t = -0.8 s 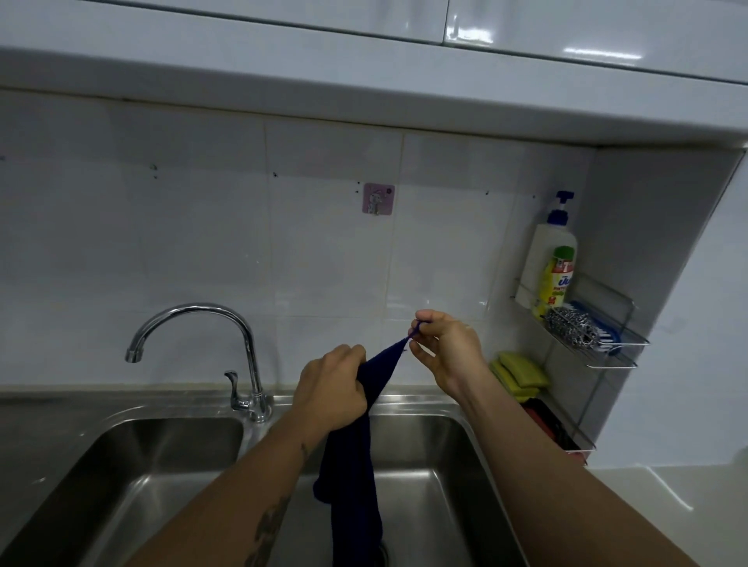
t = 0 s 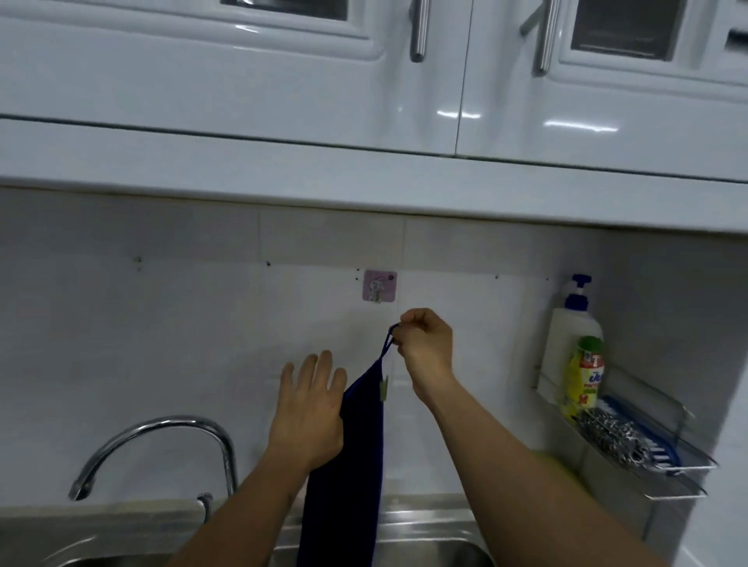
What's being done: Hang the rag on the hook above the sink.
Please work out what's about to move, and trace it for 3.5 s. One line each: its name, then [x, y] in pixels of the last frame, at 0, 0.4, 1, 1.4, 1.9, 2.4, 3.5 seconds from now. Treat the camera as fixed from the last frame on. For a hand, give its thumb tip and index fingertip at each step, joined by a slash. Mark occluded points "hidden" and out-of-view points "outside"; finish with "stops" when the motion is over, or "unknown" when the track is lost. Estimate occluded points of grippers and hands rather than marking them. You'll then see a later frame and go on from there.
dark blue rag: [348, 474] [341, 407] [344, 423] [349, 446] [358, 454] [371, 462] [362, 465]
left hand: [323, 430]/[330, 389] [321, 378]/[322, 339] [311, 397]/[316, 382] [325, 428]/[331, 395] [309, 424]/[311, 414] [325, 448]/[323, 441] [318, 432]/[302, 440]
right hand: [398, 335]/[398, 324] [391, 296]/[389, 290] [369, 341]/[364, 336] [375, 396]/[367, 365] [405, 418]/[406, 418] [419, 456]/[415, 430] [422, 451]/[419, 431]

